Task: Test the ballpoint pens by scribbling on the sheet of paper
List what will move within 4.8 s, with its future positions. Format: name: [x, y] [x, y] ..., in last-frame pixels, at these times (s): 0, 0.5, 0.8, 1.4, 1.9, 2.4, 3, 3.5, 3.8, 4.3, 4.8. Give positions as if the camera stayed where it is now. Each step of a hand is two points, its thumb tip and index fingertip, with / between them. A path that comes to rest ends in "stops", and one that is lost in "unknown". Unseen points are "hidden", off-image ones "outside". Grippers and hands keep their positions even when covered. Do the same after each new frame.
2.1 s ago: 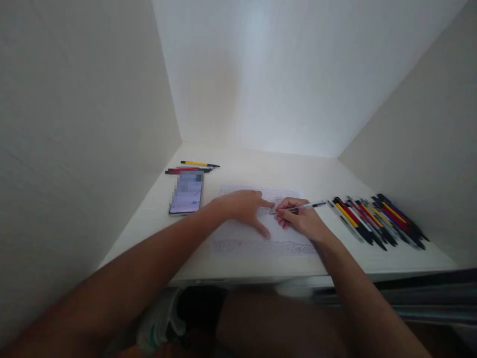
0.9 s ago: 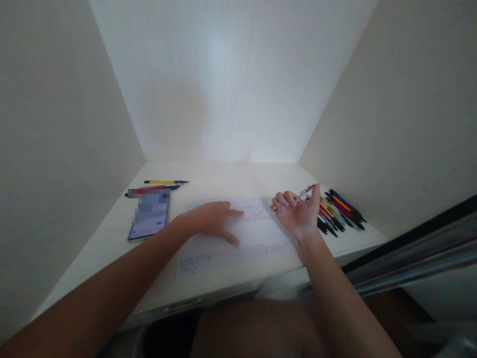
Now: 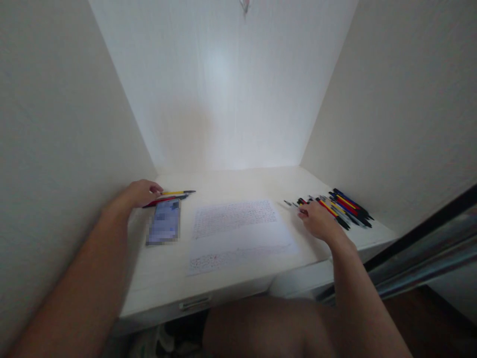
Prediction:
clear ballpoint pen with dark tip: [296, 208] [292, 211] [294, 210] [294, 213] [296, 218] stops
white ballpoint pen: [168, 195] [169, 195] [174, 194] [186, 178] [253, 203] [252, 202] [251, 205] [247, 208] [244, 206] stops
left hand: [172, 195]/[165, 198] [169, 201]/[164, 205] [167, 200]/[167, 201] [181, 181]/[181, 183] [248, 208]/[247, 207] [246, 207]/[243, 206] [242, 206]/[242, 209] [242, 205]/[241, 212] [242, 201]/[239, 208] [238, 195]/[235, 203] [246, 204]/[241, 202]
right hand: [301, 213]/[301, 220] [297, 215]/[298, 216] [297, 212]/[300, 213] [274, 199]/[276, 201] [264, 194]/[267, 203] [266, 196]/[272, 205] [266, 197]/[266, 202] [255, 209]/[256, 216] [250, 210]/[250, 213] [246, 207]/[245, 213] [247, 209]/[244, 213]

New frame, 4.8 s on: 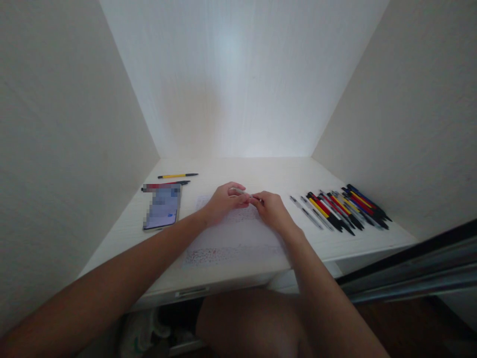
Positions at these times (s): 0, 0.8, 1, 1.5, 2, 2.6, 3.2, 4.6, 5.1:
white ballpoint pen: [244, 196] [244, 200] [239, 200] [230, 199] [231, 194] [233, 194] [232, 198] hidden hidden
thin black ink refill: hidden hidden [247, 202] [238, 198] [239, 193] [251, 191] [254, 200] [255, 208] [258, 201]
small black pen grip piece: hidden hidden hidden [258, 200] [240, 200] stops
left hand: [251, 195]/[245, 192] [250, 201]/[251, 202] [241, 201]/[241, 203] [233, 198]/[231, 202] [235, 194]/[229, 199] [239, 198]/[237, 202] [235, 201]/[237, 202] [239, 238]/[244, 217] [237, 237]/[244, 214]
right hand: [251, 200]/[248, 204] [249, 204]/[247, 206] [258, 203]/[252, 202] [271, 196]/[269, 190] [270, 201]/[269, 198] [257, 192]/[258, 189] [255, 192]/[260, 198] [242, 215]/[241, 215] [246, 207]/[248, 212]

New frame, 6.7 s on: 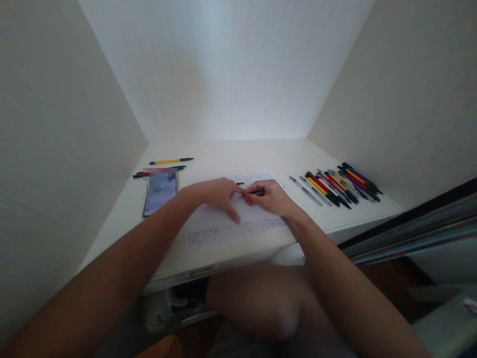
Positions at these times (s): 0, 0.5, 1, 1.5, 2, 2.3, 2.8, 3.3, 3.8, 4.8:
left hand: [236, 221]/[246, 200] [238, 224]/[247, 197] [238, 224]/[248, 197] [238, 223]/[247, 195] [237, 223]/[248, 196] [238, 224]/[247, 195] [237, 221]/[247, 197] [238, 223]/[244, 200] [238, 222]/[243, 199] [237, 211]/[241, 192]
right hand: [245, 199]/[244, 198] [245, 199]/[245, 199] [245, 198]/[245, 197] [246, 198]/[246, 197] [246, 197]/[245, 198] [246, 198]/[246, 198] [247, 198]/[246, 199] [247, 197]/[247, 198] [246, 196]/[248, 198] [251, 192]/[254, 193]

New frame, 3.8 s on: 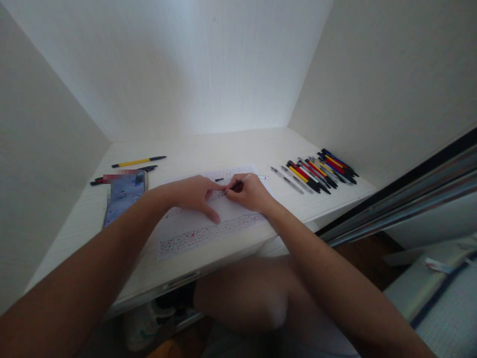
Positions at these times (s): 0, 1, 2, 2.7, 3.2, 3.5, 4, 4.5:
thin black ink refill: [236, 185] [243, 179] [250, 167] [249, 167] [250, 169] [248, 169] stops
left hand: [218, 221]/[224, 195] [217, 209]/[221, 188] [207, 172]/[214, 174] [222, 175]/[226, 175] [226, 174]/[227, 168] [229, 174]/[230, 166] [234, 178]/[235, 169] [231, 178]/[235, 170]
right hand: [226, 192]/[228, 193] [230, 188]/[233, 188] [237, 170]/[240, 171] [235, 171]/[235, 172] [256, 152]/[241, 165] [256, 150]/[257, 166] [268, 144]/[249, 168] [264, 145]/[241, 165]

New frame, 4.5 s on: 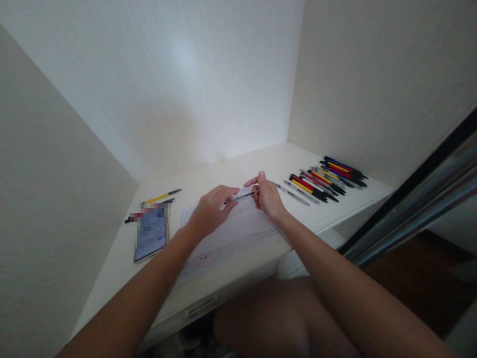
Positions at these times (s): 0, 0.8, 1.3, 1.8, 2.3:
white ballpoint pen: [231, 200] [212, 186] [206, 188] [216, 191] [221, 192]
thin black ink refill: [247, 194] [214, 177] [208, 179] [218, 185] [225, 187]
clear pen barrel section: hidden [260, 191] [254, 177] [234, 189] [235, 197]
left hand: [235, 202]/[238, 194] [211, 192]/[212, 180] [207, 195]/[210, 186] [223, 203]/[221, 198] [224, 202]/[223, 202]
right hand: [258, 170]/[243, 188] [263, 195]/[258, 192] [253, 178]/[252, 181] [237, 194]/[236, 196] [239, 199]/[241, 201]

